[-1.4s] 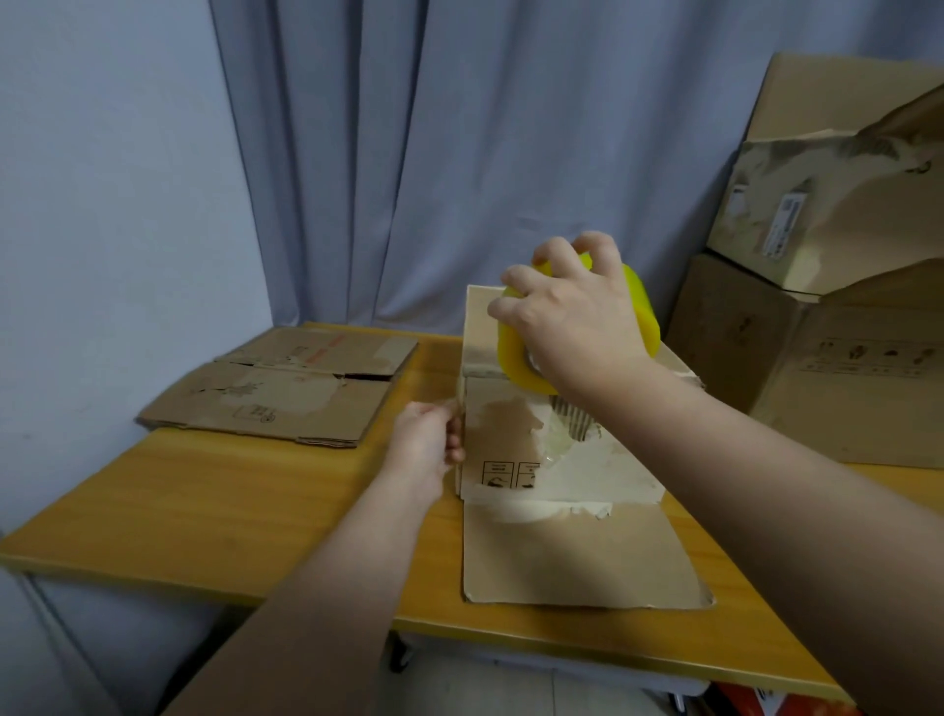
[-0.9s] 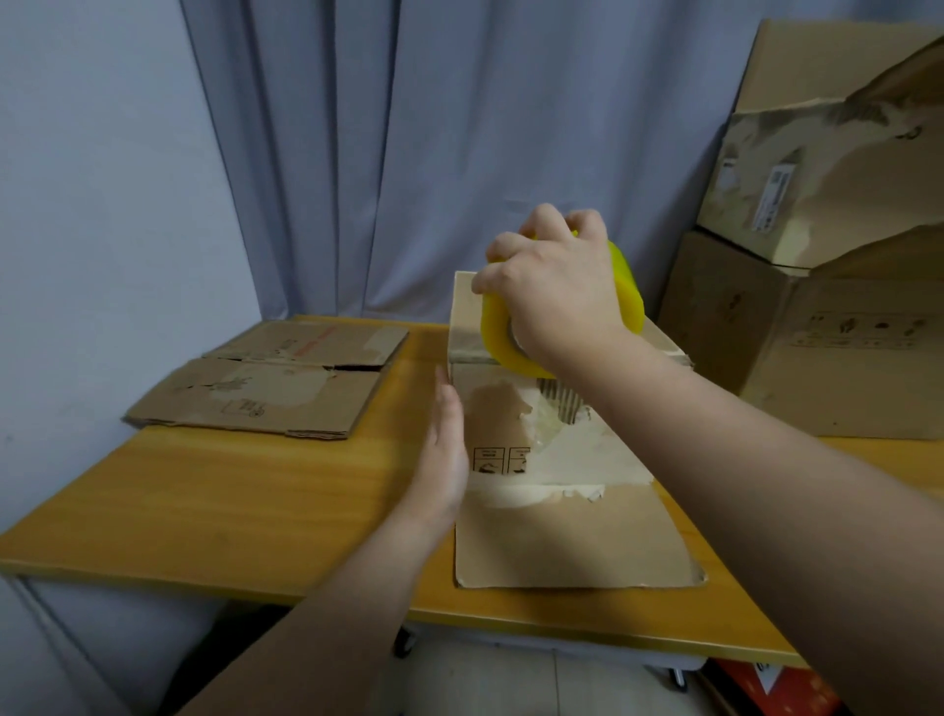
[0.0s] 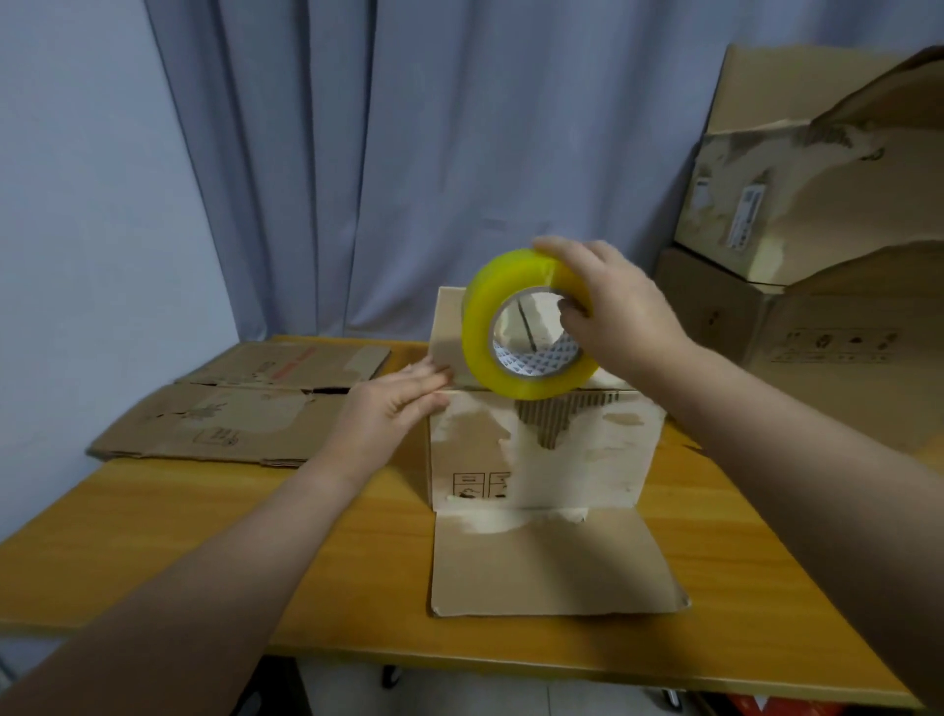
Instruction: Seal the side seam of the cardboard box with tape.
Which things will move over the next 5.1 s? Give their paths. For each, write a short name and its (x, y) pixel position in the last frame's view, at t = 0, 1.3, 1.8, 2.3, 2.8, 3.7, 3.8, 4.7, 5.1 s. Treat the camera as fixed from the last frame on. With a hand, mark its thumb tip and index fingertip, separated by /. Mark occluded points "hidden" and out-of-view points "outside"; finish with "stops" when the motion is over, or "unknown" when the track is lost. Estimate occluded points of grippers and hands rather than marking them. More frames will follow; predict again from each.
small PICO cardboard box: (543, 435) (545, 420) (545, 418) (539, 411) (547, 391) (518, 358) (524, 353) (506, 366) (510, 369)
yellow packing tape roll: (531, 325) (661, 330) (737, 387) (734, 411) (671, 495) (603, 469) (564, 468) (443, 445) (457, 487)
left hand: (443, 398)/(447, 358) (562, 423)/(543, 352) (556, 421)/(542, 359) (636, 411)/(635, 353) (557, 431)/(558, 403) (549, 379)/(523, 359) (532, 365)/(515, 359) (470, 399)/(450, 417) (469, 421)/(456, 451)
right hand: (569, 297)/(535, 231) (686, 312)/(639, 264) (734, 363)/(672, 334) (713, 385)/(646, 353) (645, 466)/(590, 392) (599, 428)/(578, 382) (561, 432)/(554, 385) (440, 376)/(425, 357) (430, 401)/(425, 358)

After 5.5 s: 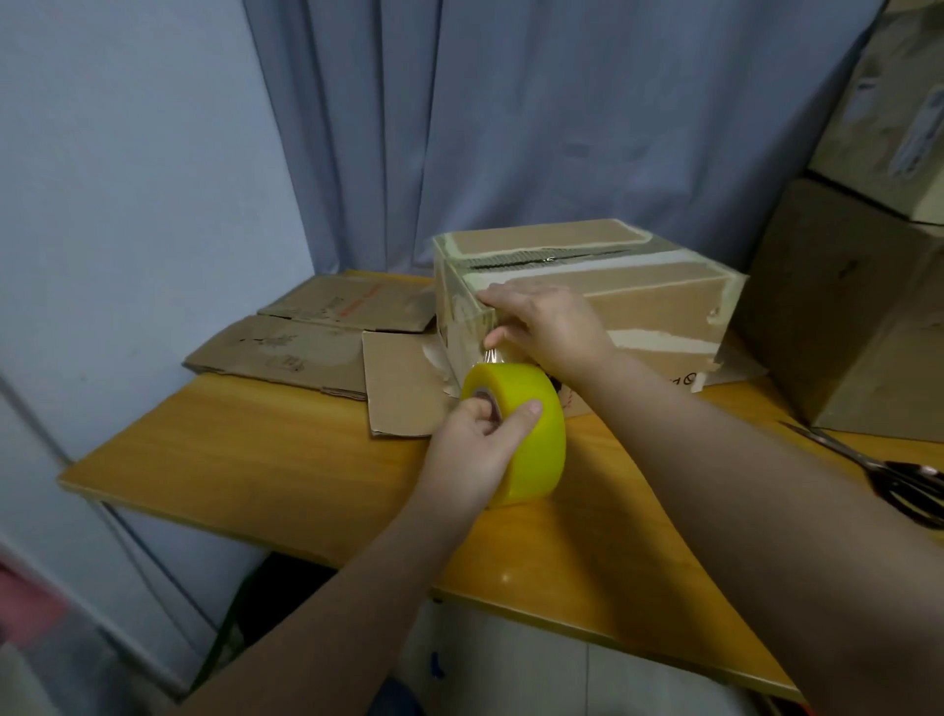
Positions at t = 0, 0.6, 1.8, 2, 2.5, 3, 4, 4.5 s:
yellow packing tape roll: (513, 433) (486, 448) (487, 451) (481, 439) (481, 439) (481, 439) (483, 452) (486, 452)
black-handled scissors: (879, 469) (879, 469) (879, 469) (879, 469) (829, 487) (736, 443) (566, 367) (551, 356)
left hand: (545, 393)/(521, 417) (504, 388)/(473, 433) (524, 367)/(514, 354) (634, 418)/(628, 409) (764, 502)/(757, 493) (682, 450)/(674, 431) (489, 368)/(489, 383) (481, 369)/(483, 378)
right hand: (487, 346)/(485, 307) (484, 321)/(480, 289) (552, 331)/(533, 279) (695, 394)/(674, 356) (890, 509)/(844, 484) (745, 459)/(745, 396) (580, 392)/(565, 386) (555, 389)/(545, 380)

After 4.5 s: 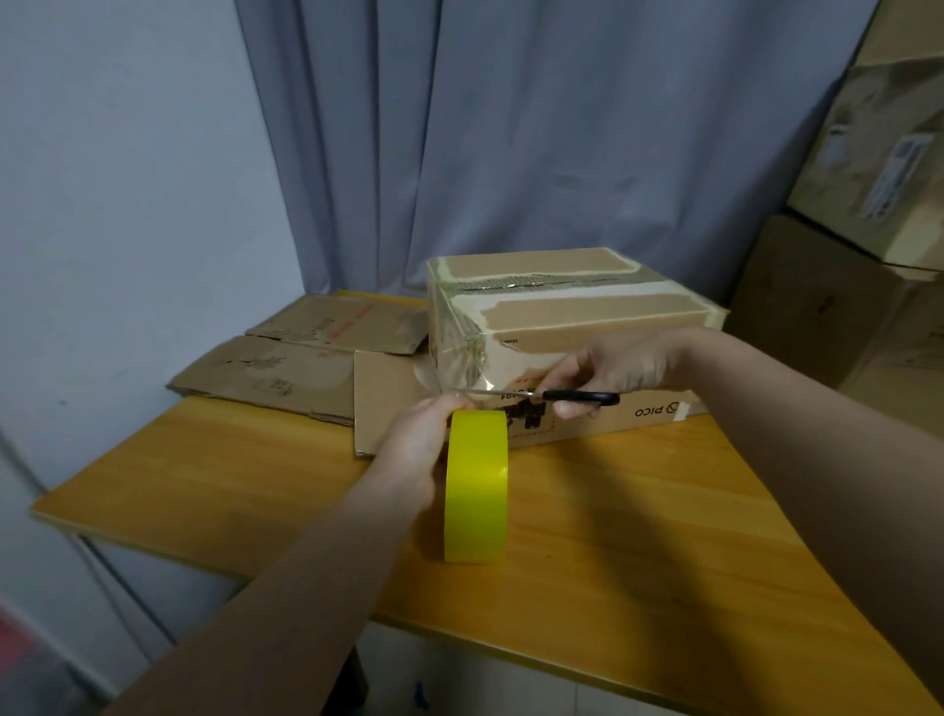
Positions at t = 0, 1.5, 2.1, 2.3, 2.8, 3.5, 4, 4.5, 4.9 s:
yellow packing tape roll: (476, 484) (484, 497) (593, 520) (678, 523) (686, 525) (701, 518) (693, 508) (689, 509) (681, 484)
black-handled scissors: (543, 396) (538, 422) (713, 496) (829, 523) stops
left hand: (472, 400)/(474, 409) (479, 408)/(478, 415) (581, 427)/(586, 432) (669, 442)/(681, 444) (700, 494)/(681, 446) (729, 505)/(717, 457) (721, 480)/(697, 434) (723, 488)/(700, 436) (773, 514)/(780, 448)
right hand: (546, 424)/(535, 412) (525, 463)/(538, 438) (712, 528)/(719, 475) (779, 472)/(779, 430) (699, 456)/(695, 409) (708, 453)/(703, 443) (724, 450)/(730, 352) (705, 453)/(687, 431) (799, 520)/(818, 520)

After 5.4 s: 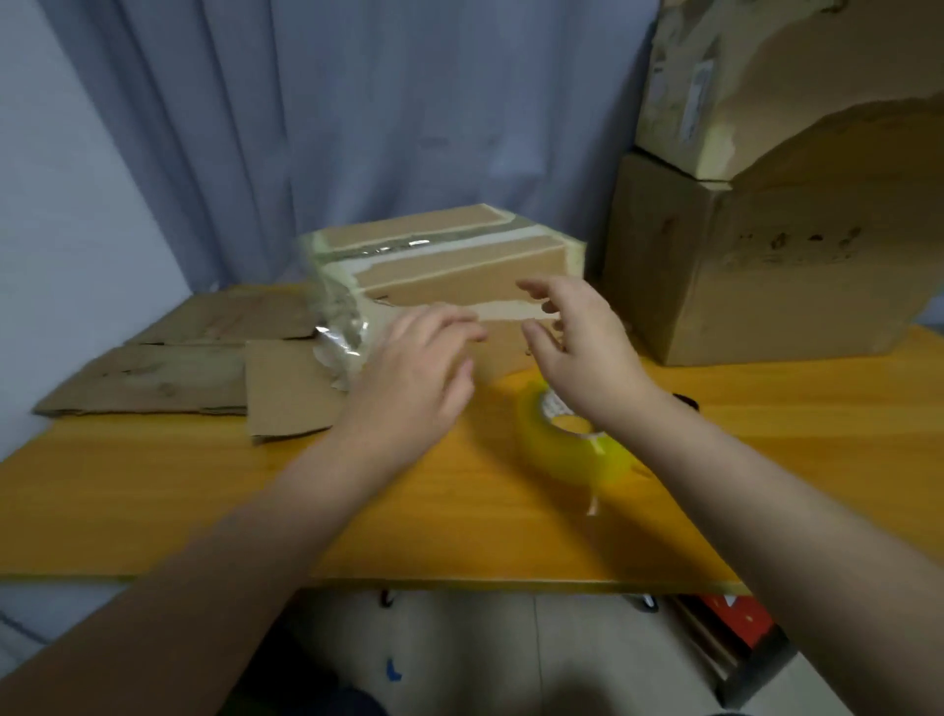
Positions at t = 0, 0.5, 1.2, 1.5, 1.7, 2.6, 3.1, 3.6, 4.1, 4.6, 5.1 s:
small PICO cardboard box: (443, 292) (422, 298) (415, 340) (420, 336) (417, 336) (417, 339) (418, 338) (455, 344) (454, 338) stops
left hand: (468, 359)/(481, 333) (312, 344)/(330, 268) (469, 354)/(469, 304) (475, 351)/(473, 302) (478, 345)/(475, 295) (472, 356)/(470, 307) (471, 362)/(471, 313) (373, 348)/(377, 290) (364, 296)/(384, 279) (370, 318)/(383, 281) (405, 263)/(386, 289)
right hand: (522, 320)/(514, 276) (356, 273)/(351, 270) (587, 290)/(556, 267) (546, 366)/(580, 305) (558, 354)/(567, 305) (511, 359)/(511, 286) (495, 350)/(491, 302) (553, 314)/(545, 285) (386, 271)/(385, 285) (392, 301)/(407, 298) (518, 277)/(513, 262)

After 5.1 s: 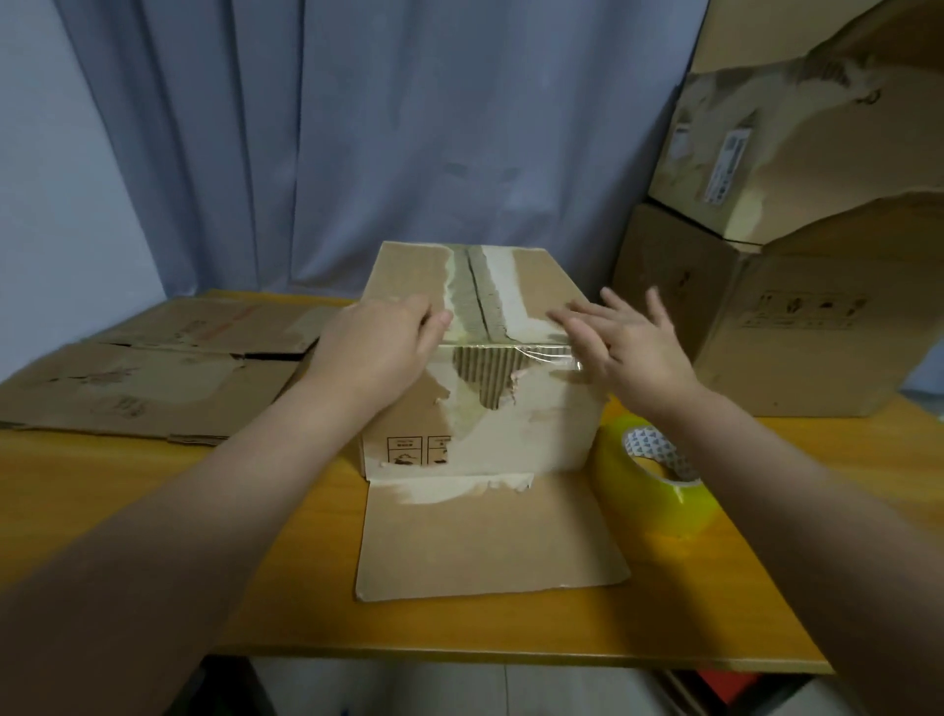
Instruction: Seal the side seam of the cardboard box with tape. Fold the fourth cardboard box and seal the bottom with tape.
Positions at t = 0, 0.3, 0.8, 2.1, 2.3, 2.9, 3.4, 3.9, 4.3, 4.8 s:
small PICO cardboard box: (481, 372) (472, 374) (469, 372) (435, 310) (436, 321) (442, 170) (439, 342) (472, 321) (550, 308) (560, 307)
brown carton with red lettering: (162, 366) (162, 366) (162, 366) (162, 366) (162, 366) (162, 366) (162, 366) (162, 366) (162, 366) (204, 385)
left hand: (448, 295)/(421, 320) (565, 327)/(534, 320) (444, 329)/(408, 315) (209, 73)/(261, 191) (200, 33)/(285, 168) (360, 232)/(301, 143) (451, 391)/(418, 338) (393, 329)/(329, 298) (457, 340)/(436, 312) (264, 468)/(254, 430)
right hand: (563, 321)/(550, 303) (576, 322)/(564, 323) (581, 309)/(559, 292) (605, 129)/(574, 212) (613, 93)/(587, 174) (532, 206)/(556, 198) (503, 316)/(587, 244) (532, 283)/(627, 249) (497, 324)/(532, 280) (330, 419)/(354, 389)

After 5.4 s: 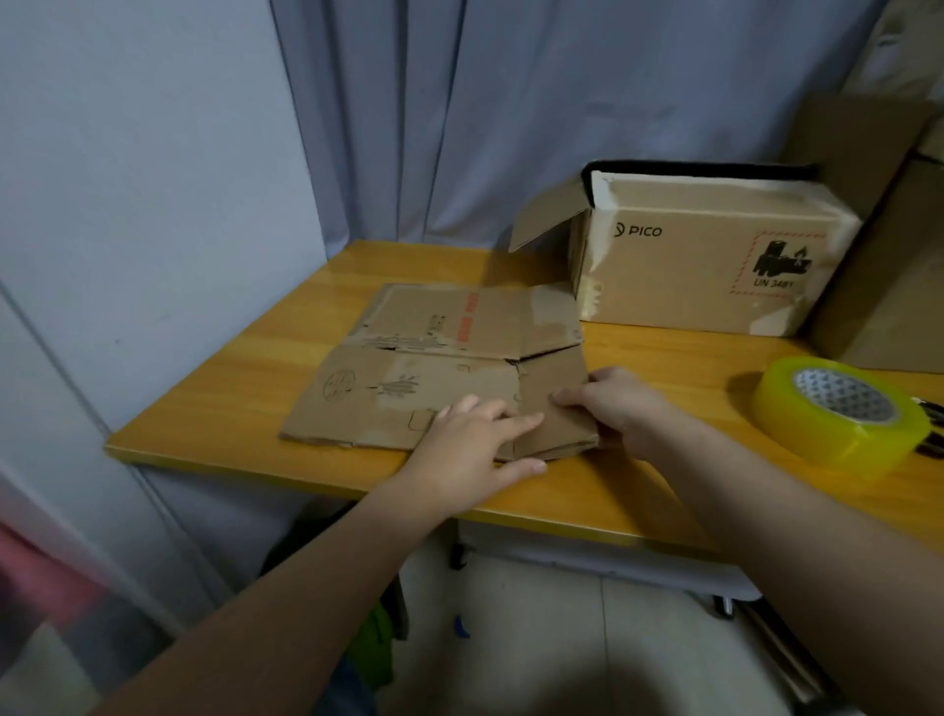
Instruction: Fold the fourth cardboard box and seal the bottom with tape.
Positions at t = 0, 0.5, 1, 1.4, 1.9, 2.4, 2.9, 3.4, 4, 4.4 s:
brown carton with red lettering: (443, 366) (500, 426) (501, 421) (478, 425) (507, 428) (525, 439) (577, 200) (703, 214) (806, 274) (737, 283)
left hand: (549, 454)/(549, 400) (664, 510)/(639, 440) (591, 491)/(572, 434) (423, 528)/(428, 443) (412, 432)/(357, 403) (424, 429)/(430, 415) (660, 23)/(671, 7) outside outside outside
right hand: (549, 393)/(560, 394) (638, 437)/(637, 401) (627, 417)/(639, 409) (490, 467)/(508, 418) (508, 498)/(530, 413) (503, 517)/(524, 423) (582, 160)/outside outside (887, 24)/outside outside

